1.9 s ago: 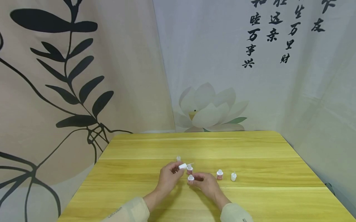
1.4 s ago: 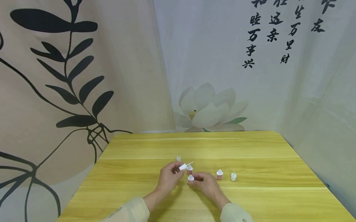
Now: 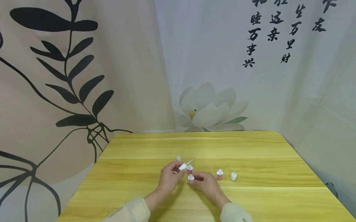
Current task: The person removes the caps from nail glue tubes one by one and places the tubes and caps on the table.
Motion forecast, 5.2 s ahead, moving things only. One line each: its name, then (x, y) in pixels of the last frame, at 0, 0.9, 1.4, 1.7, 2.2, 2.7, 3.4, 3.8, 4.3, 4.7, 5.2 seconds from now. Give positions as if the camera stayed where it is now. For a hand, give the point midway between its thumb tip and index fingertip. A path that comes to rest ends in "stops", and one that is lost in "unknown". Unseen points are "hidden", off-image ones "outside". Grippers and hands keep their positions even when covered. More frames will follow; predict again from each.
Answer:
white glue cap with brush: (183, 167) (183, 167) (184, 166) (184, 167) (184, 166) (183, 164) (178, 155) (173, 152) (168, 151) (164, 151) (161, 155)
left hand: (182, 167) (182, 167) (182, 167) (183, 167) (183, 167) (183, 165) (177, 157) (172, 154) (167, 152) (163, 152) (159, 156)

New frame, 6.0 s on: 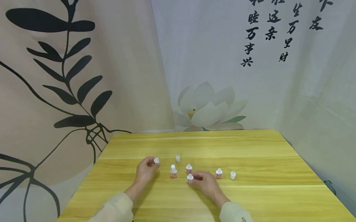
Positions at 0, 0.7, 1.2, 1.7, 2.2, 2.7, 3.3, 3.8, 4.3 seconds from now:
white glue cap with brush: (156, 161) (155, 165) (156, 168) stops
left hand: (155, 162) (154, 167) (155, 170) (154, 171) (152, 169) (144, 162) (157, 164) (165, 169) (170, 170)
right hand: (185, 179) (185, 179) (185, 179) (185, 179) (185, 179) (185, 180) (187, 175) (189, 163) (185, 157)

